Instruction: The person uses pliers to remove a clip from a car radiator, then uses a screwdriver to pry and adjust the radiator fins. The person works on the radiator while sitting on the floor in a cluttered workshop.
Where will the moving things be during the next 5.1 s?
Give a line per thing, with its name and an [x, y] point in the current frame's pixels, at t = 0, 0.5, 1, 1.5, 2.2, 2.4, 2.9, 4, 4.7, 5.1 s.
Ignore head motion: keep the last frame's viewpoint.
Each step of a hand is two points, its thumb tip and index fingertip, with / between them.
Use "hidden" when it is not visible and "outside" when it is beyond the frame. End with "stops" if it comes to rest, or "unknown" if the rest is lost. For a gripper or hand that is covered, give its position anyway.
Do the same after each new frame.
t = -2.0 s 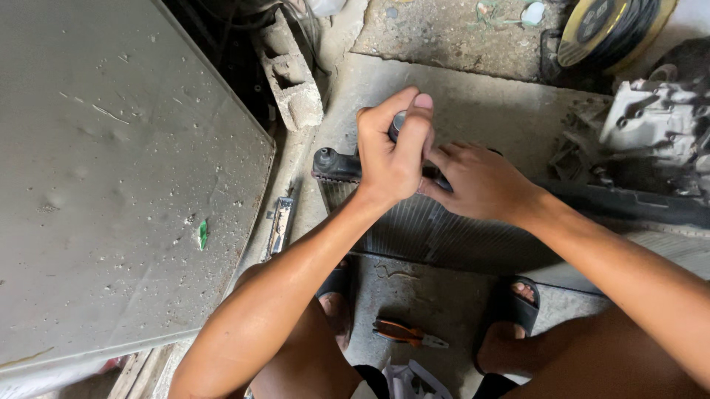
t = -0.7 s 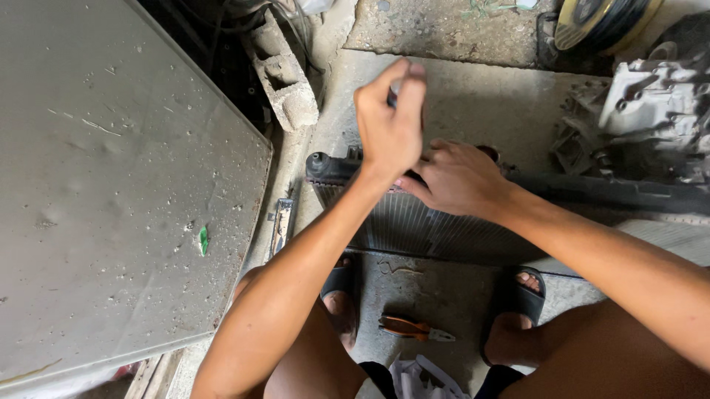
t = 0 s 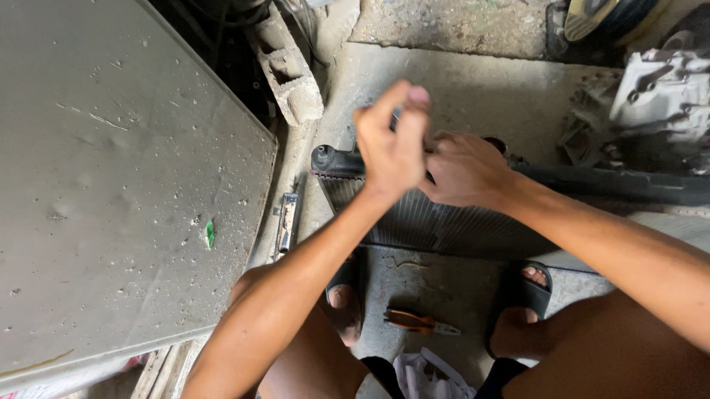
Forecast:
red and black screwdriver: [398, 142] [391, 114] [388, 110] [400, 125] [412, 100] [414, 96] [405, 112] [410, 101] [383, 132] [455, 143]
left hand: [417, 102]/[423, 113] [397, 46]/[407, 76] [394, 36]/[405, 64] [418, 73]/[427, 96] [428, 20]/[437, 53] [433, 8]/[437, 40] [429, 43]/[442, 53] [425, 11]/[438, 40] [367, 36]/[383, 87] [438, 55]/[453, 93]
right hand: [416, 176]/[424, 169] [398, 174]/[439, 178] [400, 170]/[436, 170] [406, 176]/[430, 159] [404, 157]/[435, 166] [405, 151]/[433, 157] [403, 166]/[423, 158] [400, 154]/[433, 167] [436, 118]/[436, 106] [472, 110]/[455, 127]

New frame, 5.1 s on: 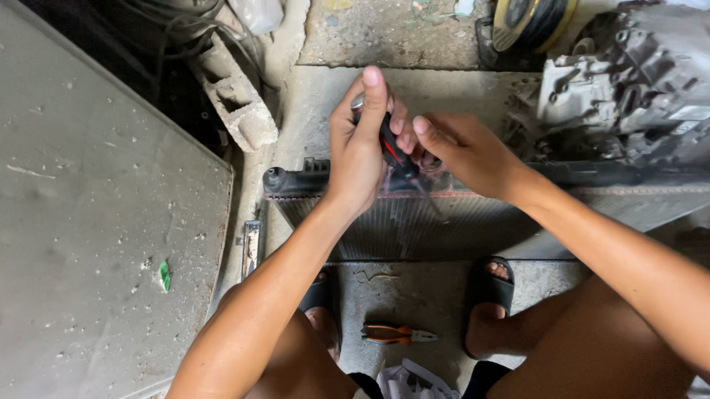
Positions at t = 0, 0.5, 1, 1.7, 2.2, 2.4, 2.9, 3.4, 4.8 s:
red and black screwdriver: [398, 158] [435, 129] [398, 138] [379, 141] [369, 127] [357, 129] [347, 131] [358, 125] [359, 114]
left hand: [368, 78]/[390, 111] [399, 128]/[387, 117] [355, 207]/[354, 169] [335, 210]/[353, 168] [351, 123]/[344, 75] [380, 110]/[371, 70] [364, 88]/[360, 98] [382, 63]/[376, 88] [376, 43]/[369, 71]
right hand: [411, 125]/[400, 142] [422, 143]/[417, 136] [379, 157]/[390, 129] [360, 158]/[369, 126] [355, 137]/[357, 90] [363, 145]/[362, 122] [364, 186]/[368, 168] [362, 182]/[379, 176] [362, 181]/[389, 184]

